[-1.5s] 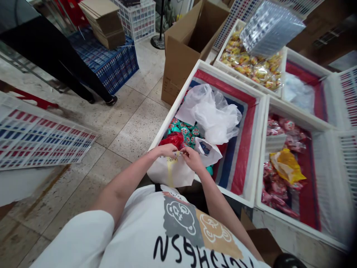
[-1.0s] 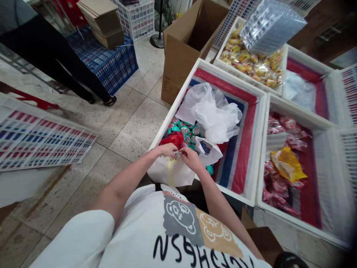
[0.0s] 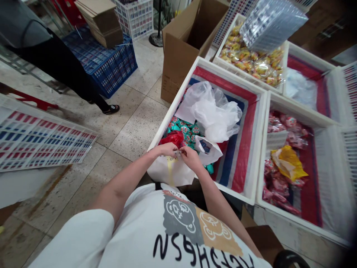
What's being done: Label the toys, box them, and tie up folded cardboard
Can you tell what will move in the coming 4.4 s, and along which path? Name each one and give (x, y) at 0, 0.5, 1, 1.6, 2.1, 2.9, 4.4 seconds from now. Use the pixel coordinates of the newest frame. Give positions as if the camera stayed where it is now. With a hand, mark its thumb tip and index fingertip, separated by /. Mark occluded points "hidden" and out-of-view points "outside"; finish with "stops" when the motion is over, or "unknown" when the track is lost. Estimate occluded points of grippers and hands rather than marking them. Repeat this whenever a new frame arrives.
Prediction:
white backing sheet with yellow strips: (171, 170) (171, 170) (172, 170) (179, 168) (175, 164) stops
left hand: (175, 158)/(175, 157) (175, 157)/(174, 156) (179, 155)/(174, 156) (178, 156)/(176, 156) (176, 156)/(171, 155) (179, 158)/(176, 158) (200, 101)/(201, 100)
right hand: (182, 153)/(179, 152) (182, 153)/(179, 152) (181, 154)/(178, 152) (184, 158)/(183, 155) (180, 158)/(179, 154) (185, 162)/(183, 159) (200, 165)/(199, 164)

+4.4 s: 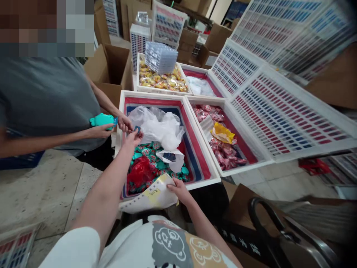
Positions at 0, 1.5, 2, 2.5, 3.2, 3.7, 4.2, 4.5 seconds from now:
white backing sheet with yellow strips: (152, 196) (157, 161) stops
blue TOYS tag: (137, 130) (176, 180) (181, 175) (182, 179) (183, 173) (185, 177) (187, 180) (179, 174)
barcode label sheet: hidden hidden hidden (212, 132) (196, 154) (199, 161) (202, 161) (201, 163)
left hand: (139, 131)/(138, 130) (177, 174)/(174, 176) (182, 169)/(178, 168) (184, 171)/(180, 172) (180, 158)/(186, 165) (191, 168)/(190, 170) (194, 172)/(193, 173) (181, 164)/(178, 166)

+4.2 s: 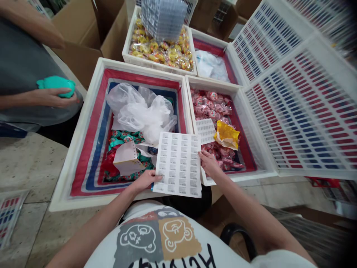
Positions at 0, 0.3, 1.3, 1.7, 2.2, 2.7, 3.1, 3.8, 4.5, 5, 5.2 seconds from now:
blue TOYS tag: (153, 186) (148, 175) hidden hidden hidden hidden hidden hidden hidden hidden hidden
barcode label sheet: (178, 165) (177, 167) (166, 178) (166, 180) (165, 184) (167, 185) (168, 182) (170, 182) (169, 180) stops
left hand: (163, 178)/(165, 177) (152, 165)/(151, 165) (173, 149)/(172, 153) (175, 151)/(173, 155) (178, 155)/(174, 160) (179, 155)/(177, 159) (177, 153)/(177, 155) (180, 154)/(183, 151) (178, 150)/(180, 150) stops
right hand: (197, 153)/(196, 152) (194, 155)/(193, 157) (185, 153)/(180, 150) (183, 154)/(180, 153) (182, 157)/(181, 154) (183, 155)/(180, 154) (185, 153)/(183, 151) (188, 153)/(185, 149) (183, 150)/(179, 149) (184, 150)/(179, 150) (185, 153)/(177, 153)

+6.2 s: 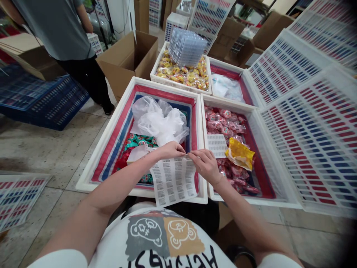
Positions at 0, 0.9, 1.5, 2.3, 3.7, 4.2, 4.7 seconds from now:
blue TOYS tag: hidden hidden hidden hidden hidden (87, 171) outside
barcode label sheet: (173, 180) (173, 179) (169, 181) (166, 180) hidden hidden hidden
small white barcode sticker: hidden hidden hidden (182, 161) hidden hidden (11, 157)
left hand: (185, 155)/(186, 157) (184, 156)/(184, 157) (187, 156)/(183, 158) (182, 158)/(180, 161) (182, 147)/(182, 149) (88, 166)/(100, 151) outside
right hand: (193, 159)/(187, 156) (193, 156)/(190, 148) (188, 156)/(188, 154) (186, 158)/(186, 159) unknown

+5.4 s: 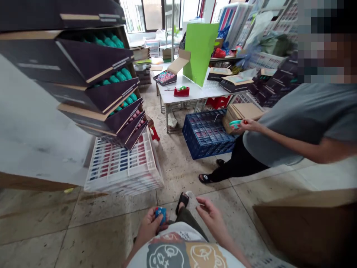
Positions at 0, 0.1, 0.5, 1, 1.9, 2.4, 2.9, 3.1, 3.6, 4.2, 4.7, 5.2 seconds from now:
blue TOYS tag: (161, 216) (170, 195) (172, 149) (168, 119) (173, 88) (169, 81) (169, 82) (169, 82) (168, 75) (163, 73) stops
small white barcode sticker: (190, 195) (193, 181) (183, 135) (179, 114) (185, 88) (172, 78) (175, 80) (177, 78) (172, 73) (164, 73) stops
left hand: (166, 214)/(163, 211) (175, 192)/(171, 192) (175, 145)/(171, 150) (170, 115)/(167, 121) (175, 86)/(173, 89) (169, 80)/(170, 81) (168, 82)/(169, 83) (168, 83)/(168, 82) (167, 75)/(168, 75) (163, 72)/(165, 74) stops
right hand: (198, 206)/(195, 200) (199, 185)/(198, 183) (187, 134)/(187, 136) (182, 114)/(182, 115) (187, 86)/(187, 89) (173, 76)/(174, 80) (175, 79)/(176, 82) (172, 80)/(177, 81) (172, 72)/(172, 74) (165, 72)/(165, 73) stops

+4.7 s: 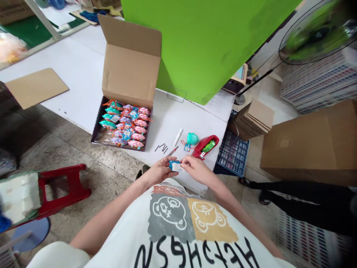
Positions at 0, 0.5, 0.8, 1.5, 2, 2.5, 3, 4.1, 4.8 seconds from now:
blue TOYS tag: (175, 165) (178, 165) (177, 164) (177, 165) (177, 166) (177, 165) (177, 165) (178, 162) (167, 157)
small white barcode sticker: (176, 167) (178, 166) (177, 166) (177, 166) (177, 167) (177, 167) (177, 166) (178, 163) (168, 159)
left hand: (174, 171)/(175, 159) (178, 174)/(177, 159) (178, 173)/(177, 158) (179, 175)/(178, 160) (179, 176)/(177, 160) (180, 174)/(178, 160) (180, 171)/(178, 160) (177, 157)/(174, 160) (167, 158)/(163, 157)
right hand: (182, 164)/(182, 166) (183, 163)/(184, 165) (181, 162)/(183, 164) (180, 163)/(182, 165) (180, 164)/(182, 165) (181, 163)/(182, 165) (182, 163)/(183, 165) (183, 163)/(182, 167) (185, 160)/(182, 158)

